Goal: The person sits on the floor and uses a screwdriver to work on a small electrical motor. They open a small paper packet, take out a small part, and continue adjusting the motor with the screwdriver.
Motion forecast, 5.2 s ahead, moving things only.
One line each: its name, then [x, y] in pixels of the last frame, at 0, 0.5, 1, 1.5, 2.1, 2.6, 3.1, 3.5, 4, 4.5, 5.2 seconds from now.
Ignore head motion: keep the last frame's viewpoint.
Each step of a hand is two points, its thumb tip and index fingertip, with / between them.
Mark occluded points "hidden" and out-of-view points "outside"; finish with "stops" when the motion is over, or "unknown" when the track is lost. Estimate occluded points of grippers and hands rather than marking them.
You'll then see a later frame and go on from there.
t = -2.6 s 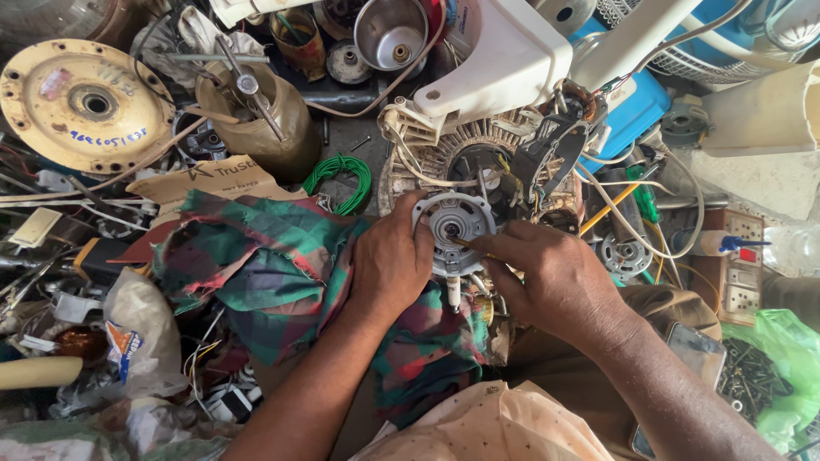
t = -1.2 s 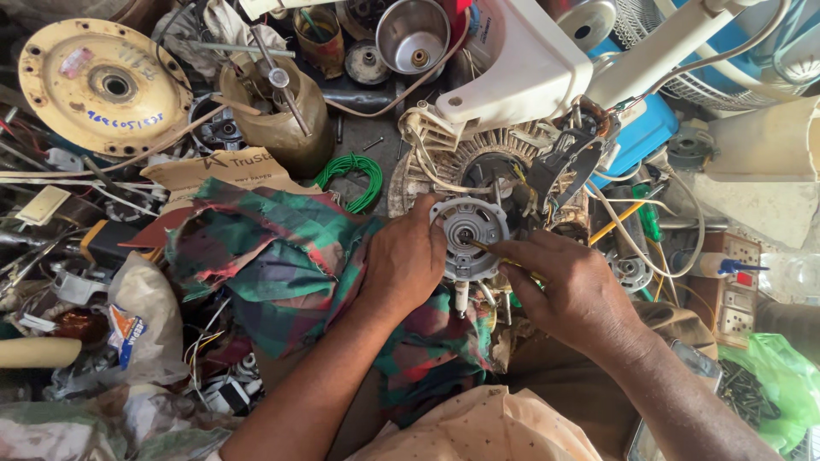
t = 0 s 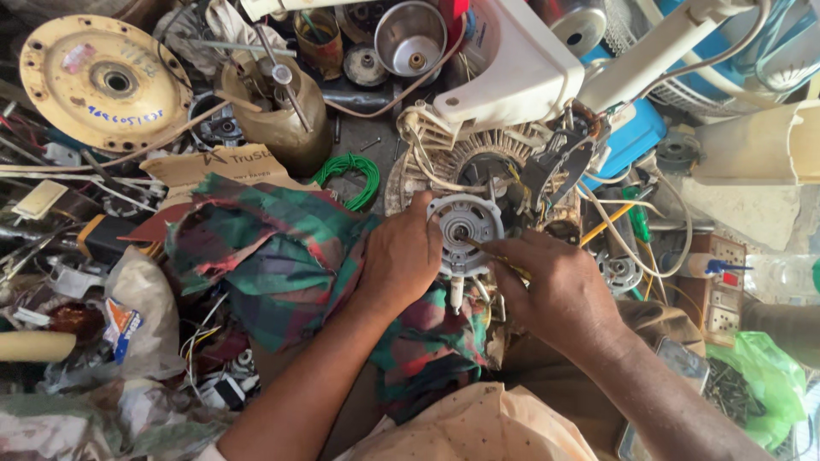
small yellow-handled screwdriver: [497, 259] [474, 254] [491, 263] [490, 263] [479, 257] [496, 265] [492, 264] [495, 268] [492, 264] stops
right hand: [495, 268]/[488, 247] [477, 273]/[474, 256] [486, 270]/[485, 249] [483, 269]/[483, 249] [476, 265]/[476, 250] [492, 274]/[491, 251] [479, 264]/[478, 246] [490, 272]/[489, 253] [483, 270]/[483, 251] [469, 269]/[467, 255] [476, 267]/[472, 247]

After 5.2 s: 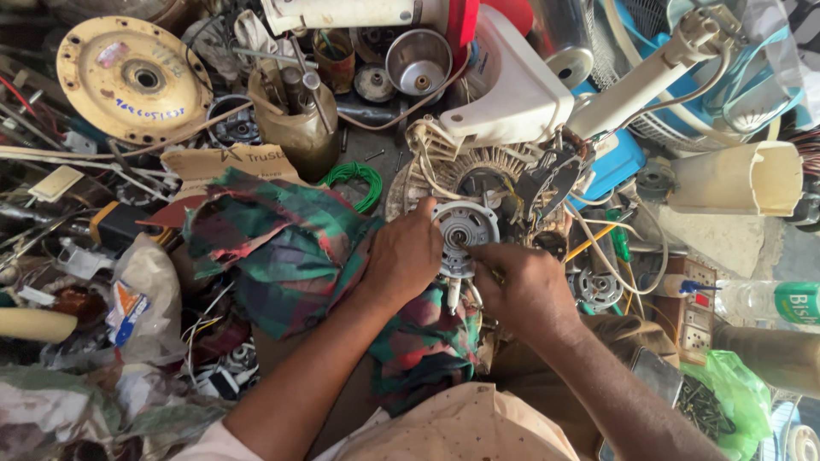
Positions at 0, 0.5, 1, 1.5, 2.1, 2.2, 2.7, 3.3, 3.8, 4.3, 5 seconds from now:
round grey metal motor end cover: [461, 238] [461, 240] [461, 239] [460, 240] [460, 240] [460, 240] [460, 240] [460, 240] [464, 255] stops
small yellow-handled screwdriver: [486, 265] [491, 268] [517, 268] [485, 256] [519, 298] [531, 291] [537, 294] [635, 267] [525, 261] [482, 254] [496, 297]
small whitish paper packet: hidden hidden hidden [445, 255] [483, 303] [486, 308] hidden hidden hidden hidden hidden
left hand: [438, 227]/[432, 213] [438, 228]/[432, 209] [425, 217]/[413, 191] [445, 257]/[457, 224] [493, 348]/[479, 331] [487, 345]/[477, 335] [523, 337]/[501, 327] [399, 219]/[405, 219] [451, 232]/[428, 242] stops
right hand: [476, 267]/[472, 249] [484, 274]/[479, 253] [513, 278]/[513, 252] [467, 278]/[463, 280] [497, 310]/[489, 323] [518, 295]/[509, 305] [513, 311]/[504, 323] [580, 273]/[582, 272] [492, 267]/[499, 265] [466, 261]/[478, 255] [487, 305]/[489, 274]

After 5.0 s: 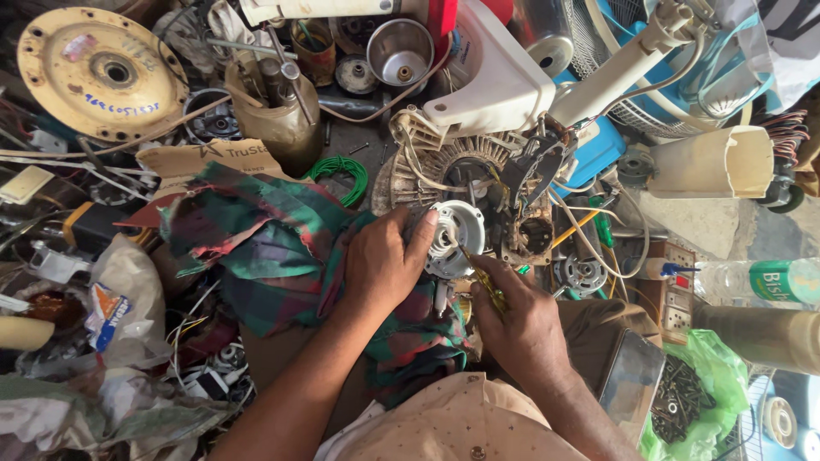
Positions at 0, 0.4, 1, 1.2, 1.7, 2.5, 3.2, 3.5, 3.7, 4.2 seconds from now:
small yellow-handled screwdriver: [484, 279] [478, 273] [466, 265] [471, 273] [462, 266] [469, 269] [477, 273] [474, 270] [474, 266] [478, 275]
left hand: [434, 214]/[413, 229] [439, 220]/[418, 230] [435, 228]/[429, 199] [431, 228]/[425, 201] stops
right hand: [476, 288]/[477, 257] [469, 281]/[467, 251] [456, 272]/[461, 249] [465, 281]/[468, 255] [456, 274]/[455, 247] [461, 275]/[463, 247] [468, 280]/[468, 255] [463, 274]/[465, 253] [463, 269]/[463, 244] [469, 281]/[466, 253]

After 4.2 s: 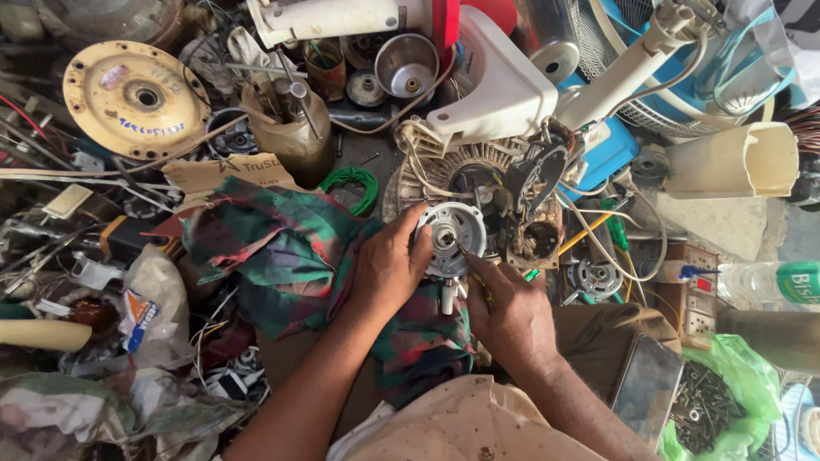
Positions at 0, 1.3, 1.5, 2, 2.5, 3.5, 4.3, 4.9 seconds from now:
small yellow-handled screwdriver: [479, 278] [471, 266] [473, 272] [472, 274] [471, 276] [468, 270] stops
right hand: [471, 284]/[468, 257] [462, 268]/[459, 245] [465, 272]/[463, 244] [459, 270]/[456, 247] [464, 281]/[461, 252] [462, 269]/[457, 246] stops

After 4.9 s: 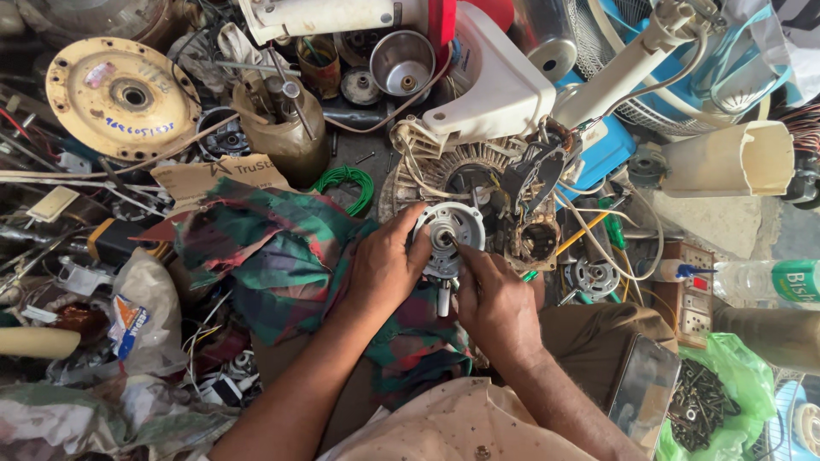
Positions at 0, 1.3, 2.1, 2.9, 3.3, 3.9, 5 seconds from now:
round grey metal motor end cover: [447, 239] [446, 237] [439, 241] hidden hidden [467, 229] [473, 243]
small yellow-handled screwdriver: [468, 268] [462, 262] [529, 255] hidden hidden [511, 236] [529, 246]
left hand: [427, 230]/[422, 204] [426, 230]/[421, 202] [403, 246]/[416, 215] unknown
right hand: [465, 273]/[462, 247] [463, 274]/[459, 247] [524, 274]/[522, 261] [569, 339]/[566, 329] [549, 324]/[550, 318] [476, 242]/[481, 244] [508, 244]/[538, 203]

